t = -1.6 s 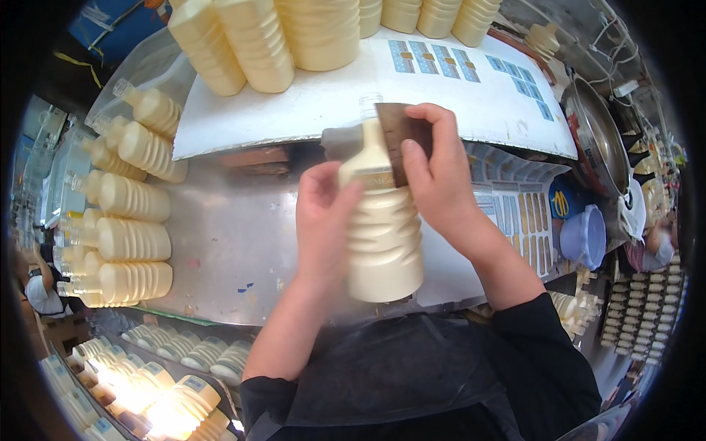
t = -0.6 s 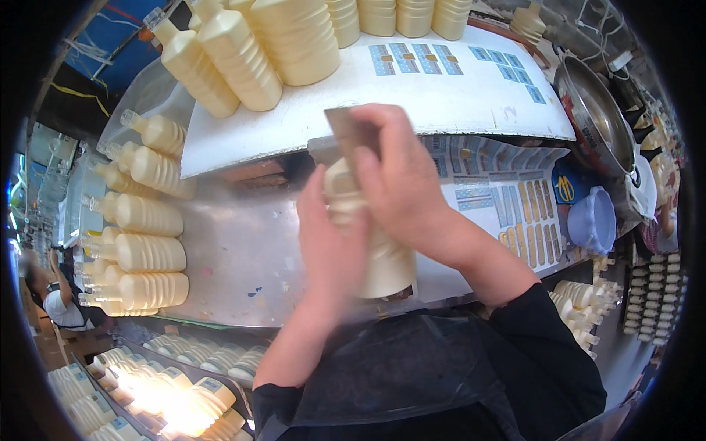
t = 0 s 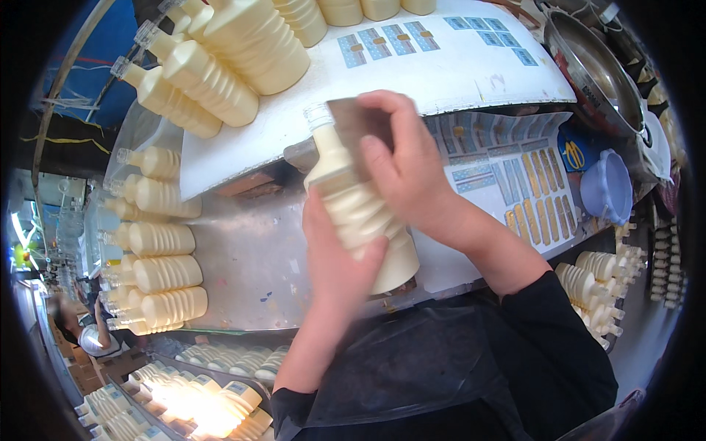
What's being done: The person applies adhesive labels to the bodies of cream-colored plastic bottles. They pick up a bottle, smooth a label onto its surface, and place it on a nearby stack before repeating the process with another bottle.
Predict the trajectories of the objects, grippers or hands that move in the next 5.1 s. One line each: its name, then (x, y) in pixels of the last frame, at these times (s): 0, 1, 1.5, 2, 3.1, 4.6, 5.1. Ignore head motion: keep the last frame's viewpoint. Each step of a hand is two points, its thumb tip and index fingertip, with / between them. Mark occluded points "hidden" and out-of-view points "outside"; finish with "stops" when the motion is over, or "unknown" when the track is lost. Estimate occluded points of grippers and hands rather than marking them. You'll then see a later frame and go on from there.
cream ribbed bottle: (359, 212) (358, 214) (352, 224) (367, 212) (383, 226) (360, 206) (360, 209)
flat brown scraper card: (357, 130) (368, 133) (299, 144) (360, 134) hidden (450, 119) (470, 153)
blue label with gold emblem: (422, 36) (422, 36) (422, 36) (422, 36) (422, 36) (422, 36) (443, 71)
left hand: (380, 236)/(306, 187) (374, 250)/(318, 200) (395, 237)/(340, 197) (394, 242)/(323, 181) (396, 232)/(335, 181) (379, 255)/(313, 207) (378, 260)/(313, 212)
right hand: (369, 143)/(365, 100) (377, 138)/(372, 100) (316, 156)/(304, 129) (373, 137)/(364, 103) (291, 162)/(288, 149) (437, 72)/(437, 61) (452, 115)/(451, 98)

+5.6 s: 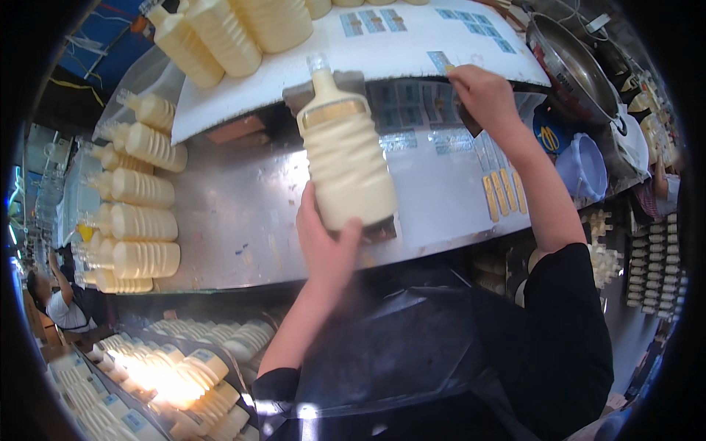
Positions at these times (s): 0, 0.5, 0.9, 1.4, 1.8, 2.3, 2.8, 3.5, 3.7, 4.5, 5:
flat brown scraper card: (468, 117) (452, 167) (432, 215) (416, 238) (417, 240) (418, 240) (416, 238) (423, 231) (433, 232) (436, 241) (433, 249)
blue label with gold emblem: (443, 65) (354, 211) (364, 202) (360, 206) (360, 206) (362, 205) (360, 205) (361, 202) (362, 201) (351, 207) (347, 208)
left hand: (354, 221)/(309, 184) (347, 223)/(309, 174) (335, 194)/(312, 173) (336, 200)/(315, 176) (331, 199)/(313, 176) (334, 203)/(314, 176) (329, 203)/(314, 176) (329, 202)/(313, 173) (358, 223)/(319, 181) (345, 225)/(312, 183) (338, 226)/(312, 183)
right hand: (458, 80)/(454, 75) (402, 216)/(387, 213) (414, 198)/(402, 188) (377, 195)/(379, 181) (377, 197)/(380, 181) (381, 193)/(379, 177) (383, 191)/(376, 172) (392, 182)/(376, 174) (410, 177)/(393, 175) (409, 189)/(387, 182) (404, 203)/(381, 182)

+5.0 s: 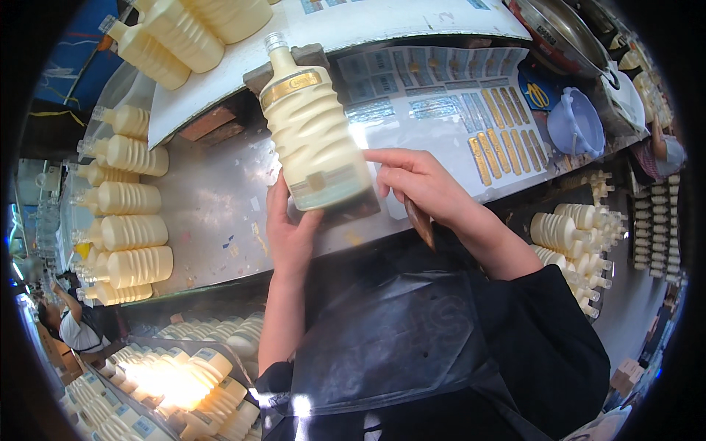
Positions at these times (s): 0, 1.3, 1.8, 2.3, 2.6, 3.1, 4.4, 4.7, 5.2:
flat brown scraper card: (419, 220) (406, 211) (404, 213) (419, 213) (419, 205) (412, 214) (410, 226) (409, 233) (405, 211)
blue label with gold emblem: (323, 187) (335, 182) (336, 181) (340, 180) (346, 175) (340, 179) (322, 187) (315, 191) (332, 185)
left hand: (318, 207)/(287, 167) (295, 185)/(290, 165) unknown
right hand: (381, 174)/(355, 155) (359, 166)/(352, 147) (359, 167)/(351, 147) (385, 157)/(368, 149) (385, 151)/(368, 146) (375, 162)/(365, 146) (378, 180)/(355, 151) (376, 189)/(350, 153) (366, 157)/(350, 150)

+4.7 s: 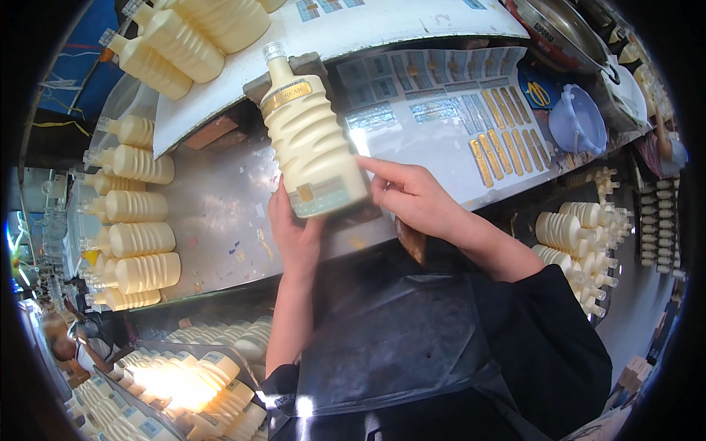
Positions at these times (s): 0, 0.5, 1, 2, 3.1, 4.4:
flat brown scraper card: (410, 237) (406, 215) (400, 214) (343, 176) (374, 176) (373, 151)
blue label with gold emblem: (318, 197) (334, 191) (339, 189) (336, 191) (336, 189) (361, 175)
left hand: (327, 202)/(287, 173) (297, 194)/(284, 171) (296, 188)/(286, 167) (306, 188)/(290, 166) (296, 190)/(287, 166) (359, 194)/(309, 164)
right hand: (377, 195)/(351, 159) (366, 163)/(351, 157) (360, 167)/(350, 159) (358, 175)/(347, 157) (382, 170)/(377, 143) (381, 159)/(366, 139)

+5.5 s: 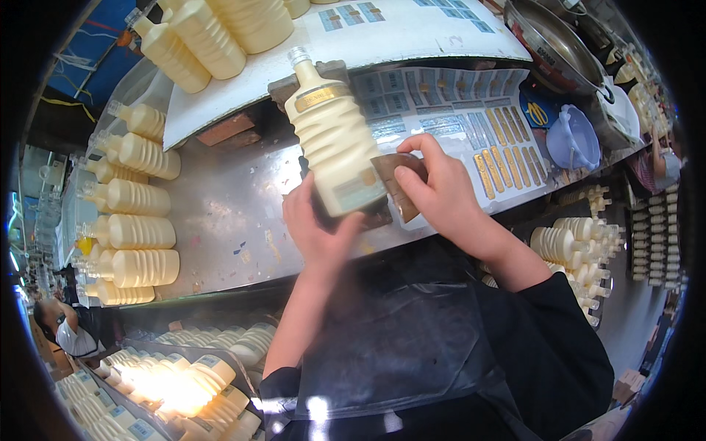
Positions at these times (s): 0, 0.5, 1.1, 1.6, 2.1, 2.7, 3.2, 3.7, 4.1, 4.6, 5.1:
flat brown scraper card: (399, 182) (374, 200) (376, 204) (398, 183) (385, 147) (381, 165) (376, 184) (352, 194) (367, 182) (339, 213) (355, 207)
blue label with gold emblem: (360, 187) (344, 199) (342, 199) (351, 196) (349, 193) (364, 184) (365, 182) (366, 180) (345, 195) (353, 189) (352, 188)
left hand: (356, 213)/(314, 172) (323, 188)/(299, 165) (321, 186)/(300, 166) (316, 193)/(299, 170) (316, 199)/(299, 173) (349, 200)/(316, 170) (358, 202)/(322, 170) (359, 202)/(318, 173) (339, 192)/(294, 167) (310, 187)/(300, 164) (288, 192)/(303, 173)
right hand: (401, 173)/(402, 151) (384, 191)/(383, 170) (385, 195)/(385, 175) (402, 175)/(401, 155) (389, 151)/(390, 131) (384, 231)/(364, 225) (383, 182)/(362, 167) (378, 218)/(360, 204) (380, 185)/(372, 161) (361, 237)/(348, 226) (321, 243)/(306, 233)

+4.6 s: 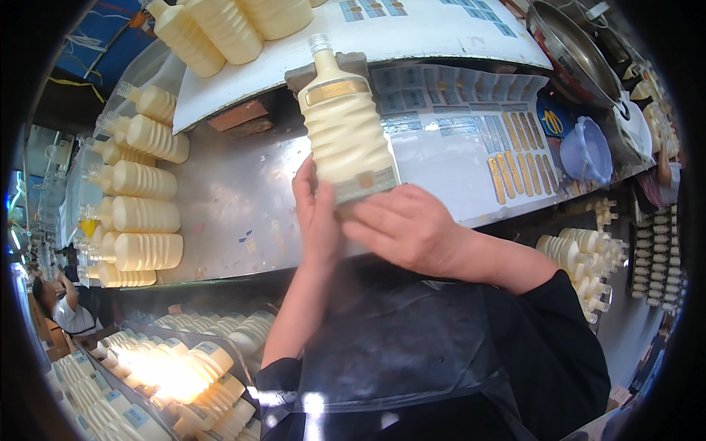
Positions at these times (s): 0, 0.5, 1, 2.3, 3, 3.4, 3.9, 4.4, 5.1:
cream ribbed bottle: (345, 131) (345, 133) (343, 133) (341, 135) (346, 138) (344, 128) (350, 132) (350, 141) (313, 173)
flat brown scraper card: (351, 209) (367, 204) (382, 199) (383, 184) (366, 113) (419, 115) (407, 107) (378, 94) (287, 237)
blue label with gold emblem: (365, 184) (364, 183) hidden (349, 194) (366, 187) hidden hidden hidden hidden
left hand: (322, 180)/(312, 156) (298, 184)/(314, 165) (347, 179)/(312, 158) (337, 195)/(321, 163) (356, 205)/(323, 167) (361, 200)/(343, 158) (348, 167)/(311, 131) (302, 81)/(309, 81) (251, 150)/(257, 150)
right hand: (372, 235)/(360, 223) (330, 238)/(316, 227) (387, 192)/(392, 170) (391, 172)/(392, 154) (369, 91)/(368, 86) (420, 93)/(410, 85) (412, 91)/(405, 79) (381, 84)/(381, 69) (329, 245)/(306, 248)

